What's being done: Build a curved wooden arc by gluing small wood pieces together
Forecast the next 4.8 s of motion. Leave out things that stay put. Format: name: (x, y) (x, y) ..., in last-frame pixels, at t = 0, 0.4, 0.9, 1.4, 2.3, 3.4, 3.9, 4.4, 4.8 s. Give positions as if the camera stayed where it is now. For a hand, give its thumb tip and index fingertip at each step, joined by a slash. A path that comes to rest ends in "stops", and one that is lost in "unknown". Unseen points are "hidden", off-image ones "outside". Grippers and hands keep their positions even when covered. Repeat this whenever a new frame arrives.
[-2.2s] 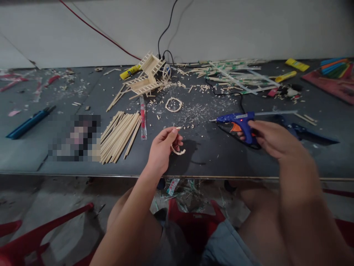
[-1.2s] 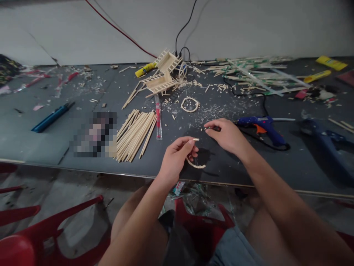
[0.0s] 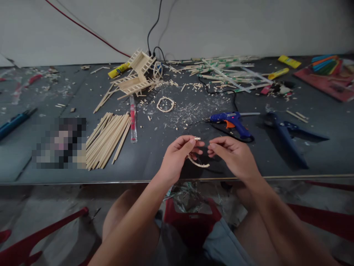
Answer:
curved wooden arc: (190, 158) (197, 157) (195, 159) (197, 159) (196, 164) (197, 161) (201, 146) (206, 143) (208, 144)
small wood piece: (192, 136) (199, 139) (209, 144) (208, 143) (208, 144) (208, 143) (193, 130) (194, 135) (197, 138)
left hand: (196, 140)/(197, 142) (203, 140)/(204, 141) (202, 141)/(203, 142) (203, 143)/(205, 144) (204, 145)/(205, 147) (203, 144)/(204, 145) (193, 136)/(192, 135) (197, 139)/(195, 132) (200, 142)/(199, 137)
right hand: (210, 145)/(209, 144) (212, 145)/(210, 144) (211, 146)/(208, 144) (211, 147)/(209, 144) (211, 148)/(211, 146) (212, 148)/(212, 142) (205, 154)/(207, 142) (213, 145)/(213, 143) (215, 143)/(216, 140)

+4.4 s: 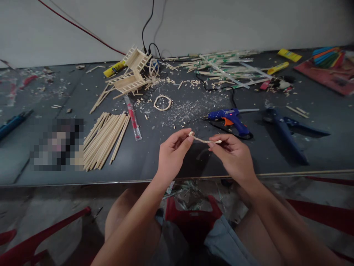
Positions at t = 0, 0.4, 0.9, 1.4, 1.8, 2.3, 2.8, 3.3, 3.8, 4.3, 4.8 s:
curved wooden arc: (203, 141) (206, 142) (205, 144) (204, 146) (203, 147) (203, 147) (207, 146) (212, 149) (217, 150) stops
small wood piece: (191, 133) (195, 136) (191, 132) (191, 134) (190, 135) (190, 136) (191, 136) (192, 137) (194, 140) (198, 144) (196, 143)
left hand: (193, 138)/(192, 131) (196, 141)/(196, 136) (196, 139)/(193, 132) (192, 137)/(191, 135) (191, 137)/(191, 135) (191, 137)/(191, 136) (193, 139)/(193, 136) (193, 140)/(194, 138) (197, 144)/(198, 143) (201, 148)/(202, 143) (197, 146)/(200, 141)
right hand: (210, 143)/(211, 141) (212, 141)/(213, 138) (214, 142)/(215, 137) (212, 145)/(212, 140) (211, 145)/(211, 140) (212, 144)/(213, 140) (216, 143)/(217, 137) (198, 152)/(198, 145) (197, 148)/(196, 145) (201, 145)/(198, 148) (202, 144)/(195, 146)

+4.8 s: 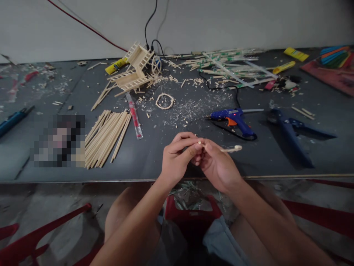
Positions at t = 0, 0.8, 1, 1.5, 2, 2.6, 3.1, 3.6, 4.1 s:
curved wooden arc: (223, 150) (216, 142) (217, 143) (219, 148) (219, 146) (219, 144) (220, 146) stops
left hand: (200, 146)/(203, 141) (196, 148)/(204, 144) (196, 149)/(203, 145) (197, 154)/(204, 150) (198, 153)/(206, 146) (199, 153)/(205, 147) (198, 151)/(202, 147) (199, 152)/(202, 150) (200, 154)/(203, 151)
right hand: (206, 144)/(199, 146) (204, 148)/(198, 139) (203, 147)/(196, 143) (204, 150)/(196, 148) stops

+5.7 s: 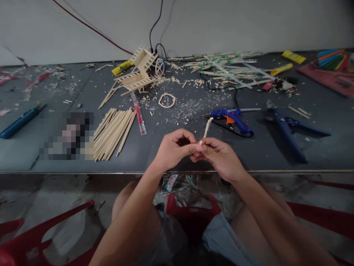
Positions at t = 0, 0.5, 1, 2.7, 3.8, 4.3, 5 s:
blue hot glue gun: (231, 115) (231, 115) (231, 115) (231, 115) (237, 107) (242, 105) (235, 116)
curved wooden arc: (207, 129) (214, 126) (219, 127) (186, 110) (190, 117) (188, 122) (180, 119)
small wood piece: (201, 143) (202, 139) (204, 137) (172, 93) (186, 97) (188, 103) (183, 106)
left hand: (205, 148)/(194, 145) (205, 143)/(199, 143) (206, 143)/(202, 139) (175, 99)/(172, 96) (185, 102)/(184, 98) (188, 106)/(189, 104) (193, 107)/(194, 104)
right hand: (201, 147)/(196, 147) (203, 143)/(200, 140) (205, 140)/(202, 138) (276, 101)/(274, 92) (232, 125)/(227, 119) (227, 125)/(225, 114) (223, 129)/(225, 128)

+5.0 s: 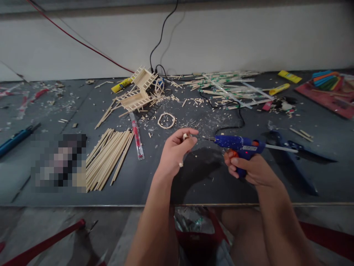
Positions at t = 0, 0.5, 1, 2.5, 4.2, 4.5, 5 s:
blue hot glue gun: (241, 146) (241, 150) (241, 150) (242, 140) (243, 153) (239, 154) (233, 154)
curved wooden arc: (183, 150) (183, 158) (184, 158) (166, 143) (185, 172) (249, 223) (256, 222)
small wood piece: (185, 136) (188, 143) (190, 142) (166, 131) (191, 147) hidden hidden
left hand: (196, 138)/(198, 134) (202, 145)/(202, 143) (203, 144)/(203, 144) (167, 132)/(167, 132) (189, 150)/(191, 148) (257, 199)/(270, 187) (260, 197)/(273, 196)
right hand: (228, 160)/(230, 157) (232, 165)/(232, 162) (233, 165)/(232, 162) (230, 152)/(231, 149) (225, 163)/(228, 162) unknown

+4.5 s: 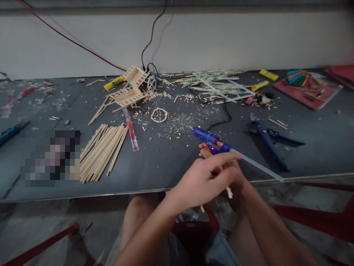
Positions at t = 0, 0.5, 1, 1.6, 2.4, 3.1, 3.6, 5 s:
blue hot glue gun: (222, 139) (217, 139) (212, 140) (212, 144) (211, 145) (220, 144) (216, 147) (221, 137)
curved wooden arc: (227, 189) (233, 189) (222, 180) (172, 161) (175, 159) (170, 156) (173, 158) (160, 153)
small wood piece: hidden hidden hidden (182, 145) (179, 139) (172, 135) (179, 139) (164, 133)
left hand: (233, 169)/(243, 160) (236, 169)/(246, 168) (227, 162)/(234, 155) (176, 138)/(175, 137) (171, 134)/(174, 139) (171, 139)/(170, 137) (179, 142)/(177, 139) (164, 137)/(162, 135)

